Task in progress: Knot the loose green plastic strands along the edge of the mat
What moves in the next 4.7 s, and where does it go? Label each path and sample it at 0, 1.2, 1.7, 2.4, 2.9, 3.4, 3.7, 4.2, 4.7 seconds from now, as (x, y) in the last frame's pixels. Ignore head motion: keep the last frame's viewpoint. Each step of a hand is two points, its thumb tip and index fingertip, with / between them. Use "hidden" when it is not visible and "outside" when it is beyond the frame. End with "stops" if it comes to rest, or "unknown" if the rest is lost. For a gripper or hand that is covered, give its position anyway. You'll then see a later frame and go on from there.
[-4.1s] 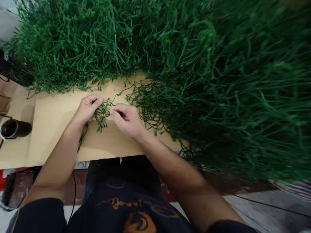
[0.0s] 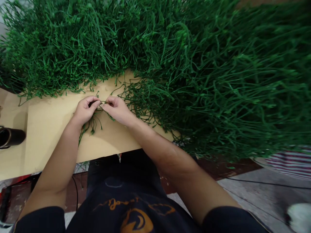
green plastic branched stem: (93, 120) (87, 119) (90, 120) (86, 114) (90, 118) (93, 118) (86, 112) (89, 117) (90, 120)
left hand: (100, 103)/(100, 104) (98, 97)/(93, 103) (102, 101)/(97, 105) (85, 92)/(85, 97) (99, 97)/(98, 102) (97, 98)/(97, 102) (83, 93)/(85, 96) (93, 95)/(93, 96) (95, 94)/(94, 99)
right hand: (101, 105)/(109, 108) (95, 104)/(103, 108) (97, 106)/(101, 106) (97, 129)/(105, 132) (118, 95)/(119, 85) (103, 105)/(107, 110) (96, 124)/(103, 130) (136, 89)/(141, 77) (96, 111)/(102, 115)

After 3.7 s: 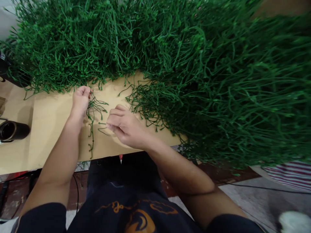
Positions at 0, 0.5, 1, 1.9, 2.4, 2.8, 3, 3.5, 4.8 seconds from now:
green plastic branched stem: (93, 110) (96, 115) (98, 118) (94, 118) (97, 119) (89, 109) (93, 113) (90, 118) (88, 119)
left hand: (91, 90)/(93, 94) (102, 93)/(102, 94) (104, 91)/(103, 96) (95, 88)/(96, 94) (103, 90)/(102, 96) (86, 82)/(84, 91) (88, 81)/(86, 93) (92, 81)/(92, 96) (82, 89)/(83, 94)
right hand: (106, 121)/(113, 128) (148, 89)/(154, 77) (105, 109)/(110, 114) (133, 97)/(135, 97) (102, 103)/(104, 106) (97, 122)/(101, 128) (118, 106)/(117, 110) (99, 112)/(94, 100) (95, 138)/(99, 142)

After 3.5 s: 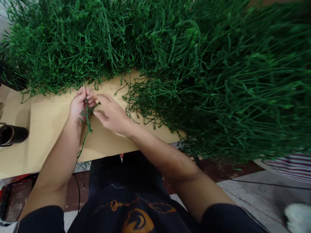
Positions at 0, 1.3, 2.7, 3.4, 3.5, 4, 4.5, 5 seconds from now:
green plastic branched stem: (87, 118) (86, 120) (86, 115) (94, 122) (96, 123) (93, 124) (83, 119) (91, 129)
left hand: (88, 82)/(88, 96) (79, 90)/(79, 95) (76, 83)/(76, 92) (91, 86)/(92, 94) (90, 86)/(90, 94) (92, 92)/(92, 97) (73, 78)/(75, 87) (87, 83)/(86, 93)
right hand: (96, 113)/(90, 100) (93, 139)/(97, 143) (186, 87)/(189, 80) (99, 112)/(101, 118) (98, 114)/(100, 119) (100, 124)/(102, 129) (91, 166)/(88, 169) (140, 105)/(142, 113)

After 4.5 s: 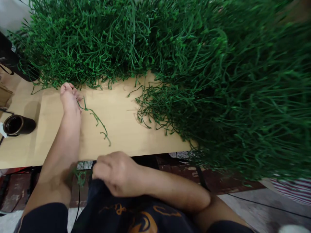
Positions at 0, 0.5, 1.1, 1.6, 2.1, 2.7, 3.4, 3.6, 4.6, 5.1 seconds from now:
green plastic branched stem: (94, 116) (101, 127) (105, 134) (109, 133) (109, 134) (111, 136) (101, 132) (102, 133) (110, 133) (109, 132)
small tangle of green plastic strands: hidden (154, 113) (131, 101) (133, 101) (129, 100) (128, 104) (119, 97) (130, 98) (131, 100) (130, 100)
left hand: (91, 72)/(91, 82) (104, 79)/(102, 90) (131, 94)/(127, 104) (135, 101)/(125, 98) (133, 96)/(127, 102) (123, 97)/(121, 103) (121, 94)/(117, 99) (126, 101)/(125, 101) (133, 97)/(126, 105) (131, 95)/(127, 100)
right hand: (102, 166)/(98, 168) (160, 108)/(161, 117) (134, 101)/(134, 109) (139, 98)/(138, 105) (134, 102)/(137, 110) (132, 111)/(145, 120) (168, 105)/(163, 116) (150, 107)/(142, 112) (139, 101)/(141, 110) (149, 97)/(147, 102)

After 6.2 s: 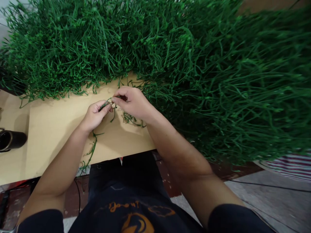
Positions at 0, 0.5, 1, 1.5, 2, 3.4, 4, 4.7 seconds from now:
green plastic branched stem: (94, 140) (95, 140) (91, 146) (97, 132) (94, 129) (89, 128) (71, 153) (52, 188)
left hand: (115, 105)/(111, 112) (114, 107)/(111, 113) (111, 111)/(108, 117) (93, 91)/(102, 98) (80, 85)/(89, 93) (74, 86)/(84, 93) (83, 113)/(87, 119) (51, 192)/(53, 181)
right hand: (112, 100)/(114, 104) (115, 91)/(123, 99) (150, 48)/(146, 68) (106, 172)/(110, 174) (93, 181)/(92, 182) (120, 108)/(117, 109) (176, 87)/(171, 81) (142, 105)/(138, 103)

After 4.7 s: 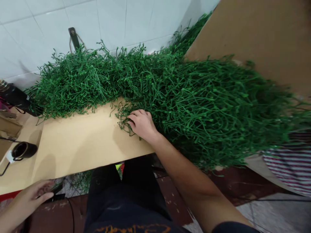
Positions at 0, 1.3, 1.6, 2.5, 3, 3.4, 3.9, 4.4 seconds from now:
bushy green plastic sprig: hidden hidden (97, 88) (95, 110) (99, 101) (111, 99) (153, 96) (125, 113)
left hand: (54, 192)/(56, 183) (101, 84)/(95, 83) (96, 89)/(97, 92) (98, 115)/(102, 115) (92, 99)/(88, 87) (91, 86)/(91, 68) (88, 81)/(81, 65) (107, 105)/(114, 103)
right hand: (130, 121)/(128, 120) (129, 121)/(126, 118) (129, 120)/(125, 118) (97, 111)/(99, 112) (103, 106)/(105, 112) (119, 106)/(123, 116) (166, 98)/(159, 107) (140, 117)/(131, 125)

